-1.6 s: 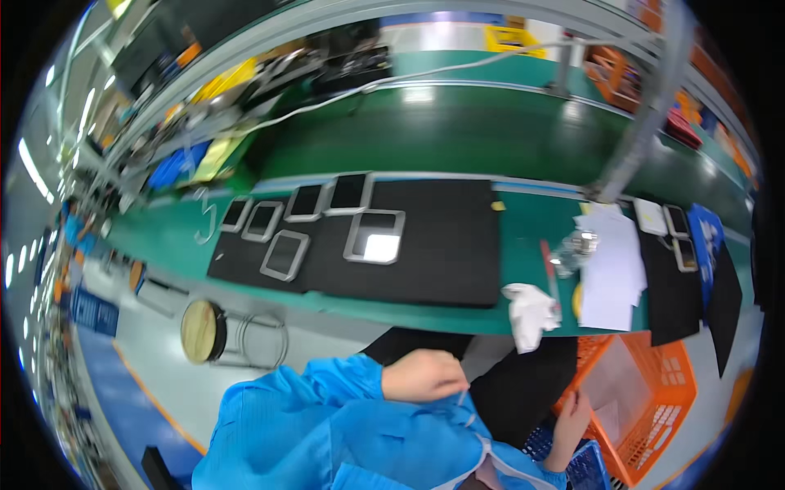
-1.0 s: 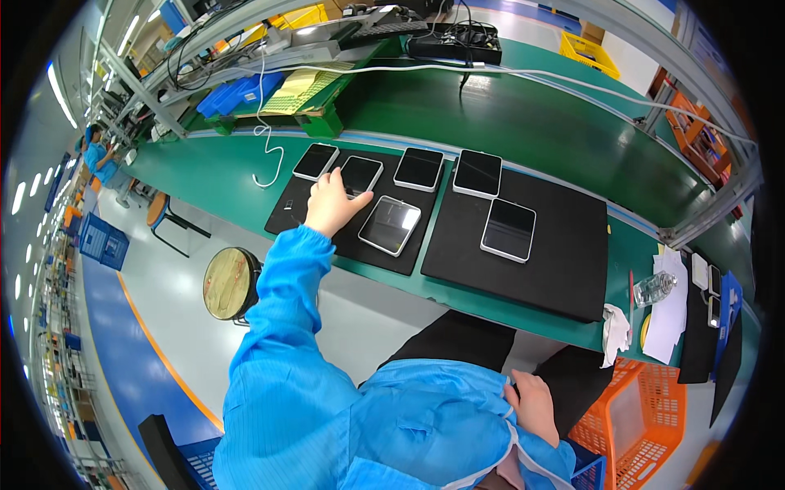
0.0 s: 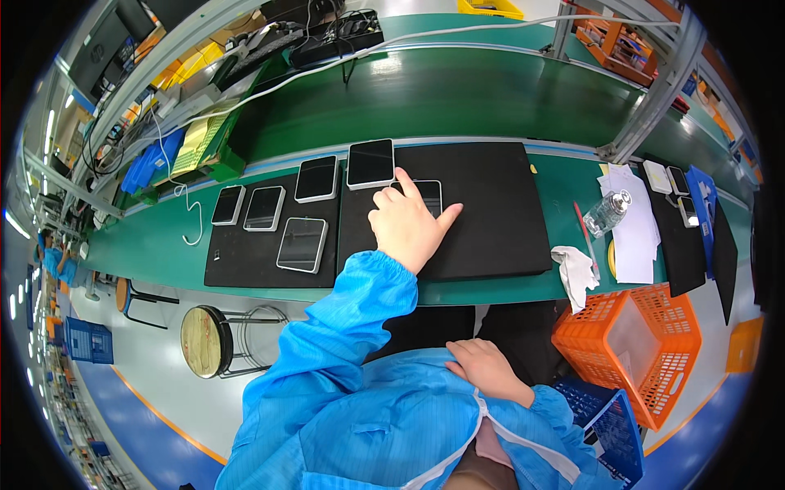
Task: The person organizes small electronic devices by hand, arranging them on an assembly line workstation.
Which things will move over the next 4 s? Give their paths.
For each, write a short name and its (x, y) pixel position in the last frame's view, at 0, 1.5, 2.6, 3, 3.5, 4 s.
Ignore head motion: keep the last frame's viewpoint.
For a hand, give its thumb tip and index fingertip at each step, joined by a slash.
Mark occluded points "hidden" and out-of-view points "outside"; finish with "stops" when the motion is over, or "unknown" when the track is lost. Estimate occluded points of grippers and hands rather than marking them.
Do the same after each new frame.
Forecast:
square white device with black screen: (427, 197) (482, 374) (486, 368) (471, 351) (460, 359) (462, 353)
left hand: (446, 208)/(394, 174) (450, 365)/(464, 355) (455, 388)/(478, 333) (442, 361)/(447, 302) (427, 361)/(447, 324) (436, 365)/(459, 328)
right hand: (449, 367)/(451, 347) (514, 395)/(502, 371) (516, 376)/(509, 346) (513, 368)/(503, 336) (507, 373)/(493, 353) (493, 378)/(496, 354)

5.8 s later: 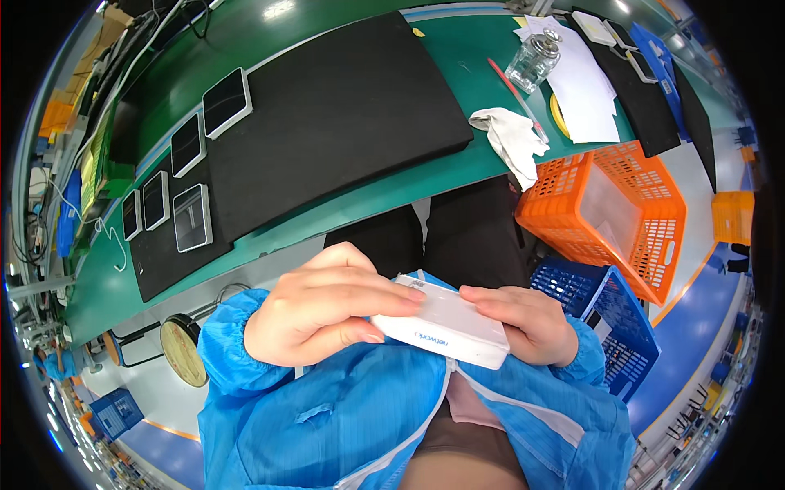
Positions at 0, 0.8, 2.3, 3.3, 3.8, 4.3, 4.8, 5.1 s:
square white device with black screen: (444, 321) (435, 311) (452, 276) (451, 276) (403, 261) (433, 266) (455, 251) (524, 149)
left hand: (390, 350)/(407, 310) (377, 328)/(397, 289) (452, 364)/(435, 196) (455, 325)/(434, 205) (424, 312)/(382, 199) (446, 313)/(424, 207) (413, 275)/(355, 156) (269, 176)/(233, 165)
right hand: (484, 327)/(474, 304) (475, 329)/(461, 294) (485, 283)/(439, 250) (491, 282)/(428, 240) (406, 314)/(385, 211) (440, 320)/(414, 217) (476, 302)/(436, 225) (522, 177)/(527, 113)

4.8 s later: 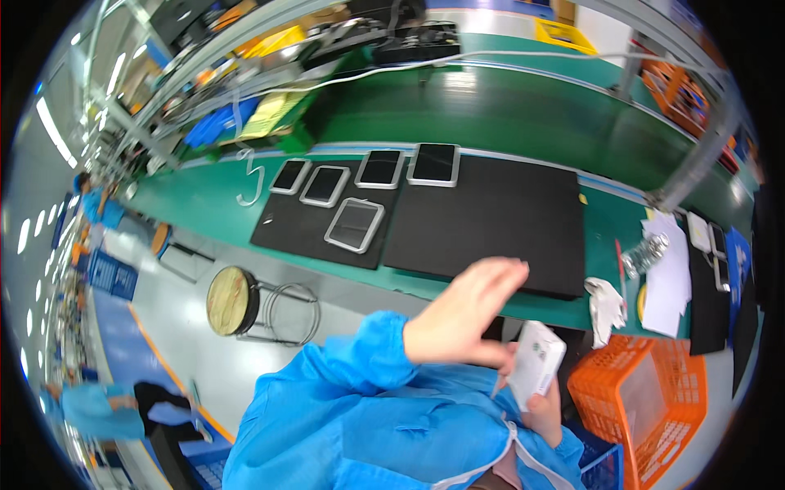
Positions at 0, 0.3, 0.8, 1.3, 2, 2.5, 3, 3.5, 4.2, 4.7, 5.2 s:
square white device with black screen: (535, 364) (610, 317) (619, 284) (609, 273) (525, 345) (507, 388) (506, 389) (505, 394) (520, 376) (523, 369) (517, 379)
left hand: (506, 363)/(526, 270) (438, 238)/(414, 211) (442, 241)/(415, 208) (435, 226)/(407, 206) (511, 355)/(508, 349) (473, 391)/(480, 389) (468, 395)/(478, 392) (465, 397)/(482, 389) (491, 376)/(515, 344) (494, 384)/(519, 335) (485, 381)/(509, 351)
right hand: (534, 400)/(528, 342) (601, 334)/(624, 292) (609, 295)/(629, 271) (607, 280)/(620, 262) (510, 372)/(548, 309) (532, 409)/(524, 391) (529, 410)/(524, 389) (529, 414)/(522, 393) (540, 392)/(539, 370) (540, 400)/(539, 374) (544, 392)/(537, 375)

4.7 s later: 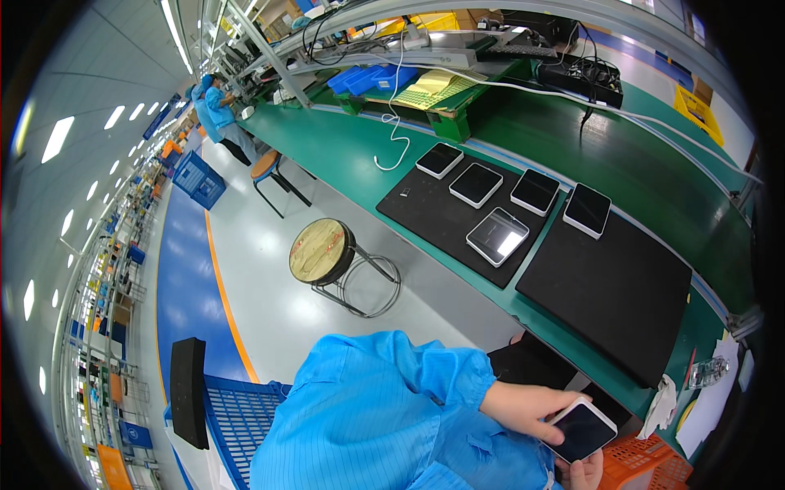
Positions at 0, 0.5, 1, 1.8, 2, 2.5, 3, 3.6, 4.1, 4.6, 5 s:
square white device with black screen: (579, 431) (570, 438) (578, 434) (587, 435) (648, 406) (652, 390) (586, 376) (559, 369) (593, 429) (579, 451) (586, 443)
large black foam mat: (606, 288) (606, 288) (606, 288) (606, 288) (606, 288) (608, 285) (535, 238) (476, 226) (483, 220) stops
square white device with black screen: (587, 209) (587, 209) (587, 209) (587, 209) (587, 209) (587, 209) (495, 157) (444, 163) stops
left hand: (558, 437)/(597, 400) (550, 431)/(580, 410) (551, 429)/(588, 393) (550, 431)/(586, 411) (561, 286)/(569, 256) (583, 212)/(556, 211) (479, 163)/(473, 169) (430, 168)/(428, 165) (601, 339)/(630, 267) (609, 342)/(635, 282) (614, 356)/(643, 292)
right hand: (572, 465)/(583, 440) (580, 459)/(582, 441) (571, 465)/(581, 438) (612, 448)/(622, 420) (676, 398)/(676, 377) (675, 372)/(673, 359) (610, 349)/(618, 319) (589, 338)/(578, 327) (624, 388)/(614, 378) (594, 414)/(579, 410) (597, 410)/(578, 404)

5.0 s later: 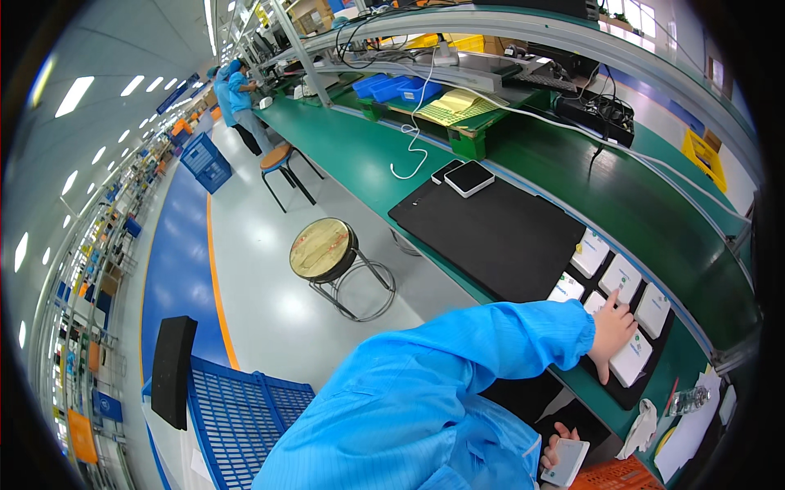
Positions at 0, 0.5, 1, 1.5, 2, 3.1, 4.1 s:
square white device with logo and stickers: (630, 358) (657, 320) (546, 190) (552, 189) (531, 185) (522, 183) hidden
left hand: (600, 379)/(632, 320) (632, 359)/(652, 285) (535, 249)/(517, 146) (524, 240)/(529, 156) (498, 227)/(518, 164) (484, 225)/(507, 162) unknown

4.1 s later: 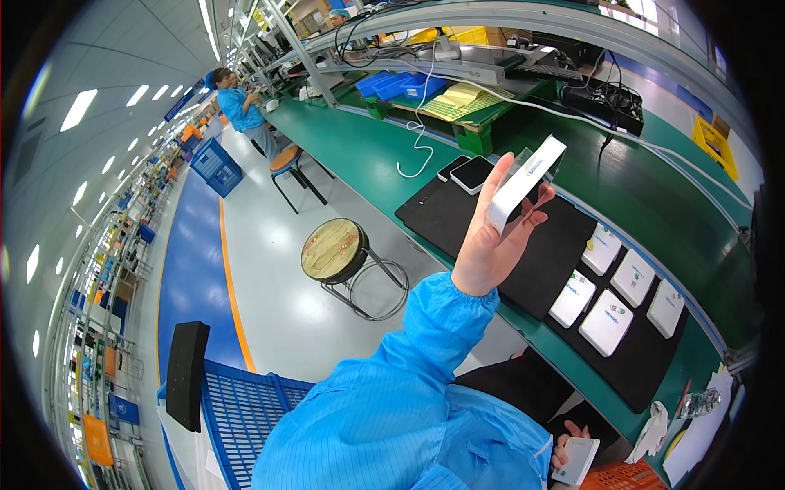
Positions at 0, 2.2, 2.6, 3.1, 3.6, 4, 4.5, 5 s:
large black foam mat: (525, 255) (525, 255) (490, 233) (491, 238) (497, 239) (491, 237) (498, 241) (556, 241)

